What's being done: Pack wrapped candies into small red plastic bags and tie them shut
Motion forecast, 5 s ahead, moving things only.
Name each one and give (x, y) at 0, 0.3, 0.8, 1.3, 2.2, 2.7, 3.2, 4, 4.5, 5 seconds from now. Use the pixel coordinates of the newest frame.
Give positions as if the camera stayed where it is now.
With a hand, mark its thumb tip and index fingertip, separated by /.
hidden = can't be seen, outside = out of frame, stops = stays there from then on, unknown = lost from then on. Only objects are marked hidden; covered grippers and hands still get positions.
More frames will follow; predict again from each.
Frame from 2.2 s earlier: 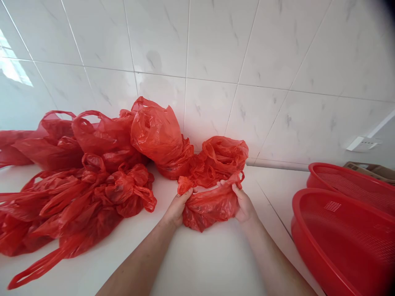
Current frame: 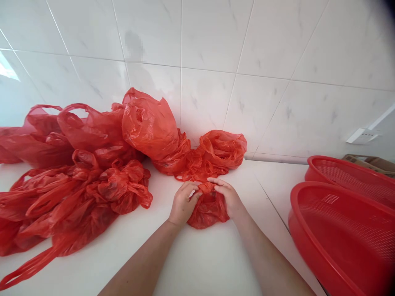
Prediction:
small red plastic bag of candies: (208, 207) (209, 205) (208, 196) (211, 199) (99, 185) (89, 182) (130, 192) hidden hidden outside
tied red plastic bag: (80, 224) (80, 224) (80, 224) (80, 224) (80, 224) (80, 224) (116, 218) hidden hidden hidden
left hand: (201, 193)/(201, 193) (195, 190)/(194, 191) (172, 182)/(172, 186) (199, 200)/(189, 175) (93, 185)/(92, 176) (71, 178)/(77, 176) (131, 194)/(136, 169) unknown
right hand: (214, 188)/(210, 181) (224, 184)/(226, 180) (236, 189)/(235, 186) (218, 190)/(216, 185) (212, 194)/(212, 191) stops

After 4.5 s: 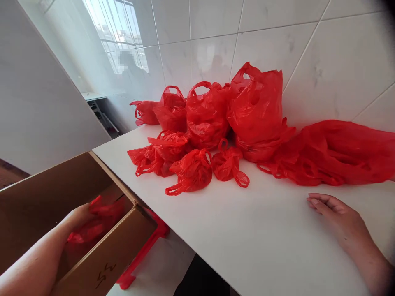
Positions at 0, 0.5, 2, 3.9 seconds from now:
small red plastic bag of candies: (104, 189) (110, 211) (110, 211) hidden
tied red plastic bag: (97, 202) (103, 222) (103, 222) hidden
pair of tied red plastic bags: (207, 169) (207, 169) (225, 163) (112, 213)

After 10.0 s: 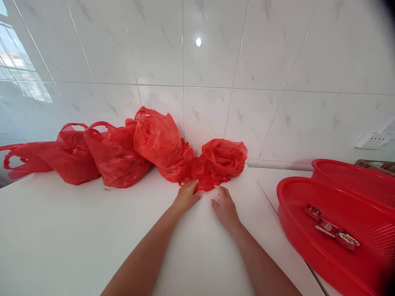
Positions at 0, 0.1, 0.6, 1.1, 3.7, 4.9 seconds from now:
small red plastic bag with loop handles: (207, 178) (208, 185) (215, 192) (219, 181) (207, 203) (206, 219)
flat empty red plastic bag: (196, 170) (199, 172) (197, 183) (196, 176) (198, 181) (198, 181)
left hand: (200, 195)/(201, 183) (204, 200)/(206, 194) (215, 211)/(214, 210) (211, 196)/(211, 188) (186, 191)/(193, 193) (197, 208)/(200, 205)
right hand: (214, 199)/(214, 186) (213, 197)/(215, 183) (217, 196)/(216, 197) (242, 191)/(240, 196) (259, 183)/(255, 184) (223, 209)/(223, 200)

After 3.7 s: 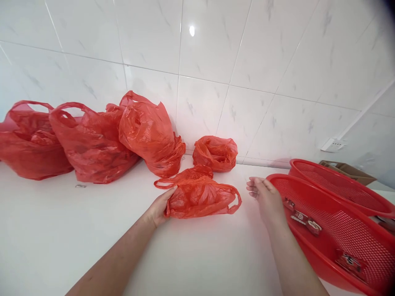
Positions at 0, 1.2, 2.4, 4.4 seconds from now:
small red plastic bag with loop handles: (201, 199) (200, 215) (198, 211) (198, 211)
left hand: (179, 187)/(186, 189) (192, 204)/(195, 201) (176, 196)/(168, 185) (175, 196)/(172, 191)
right hand: (252, 179)/(247, 180) (217, 204)/(216, 196) (309, 246)/(309, 226) unknown

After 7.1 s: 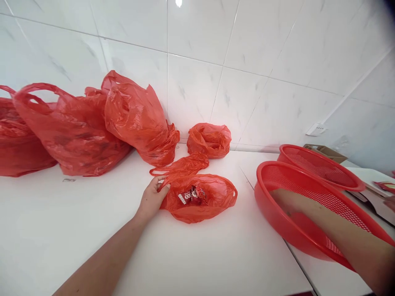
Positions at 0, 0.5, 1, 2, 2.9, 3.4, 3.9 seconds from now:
small red plastic bag with loop handles: (199, 198) (197, 198) (194, 201) (198, 179) (197, 178) (202, 182) (198, 182)
red wrapped candy: (261, 178) (247, 167) (191, 191) hidden hidden hidden hidden
left hand: (171, 184)/(168, 178) (170, 185)/(169, 178) (169, 185)/(168, 178) (159, 142)/(155, 130) (194, 143)/(197, 136) (204, 162)/(206, 153) (191, 157)/(191, 162)

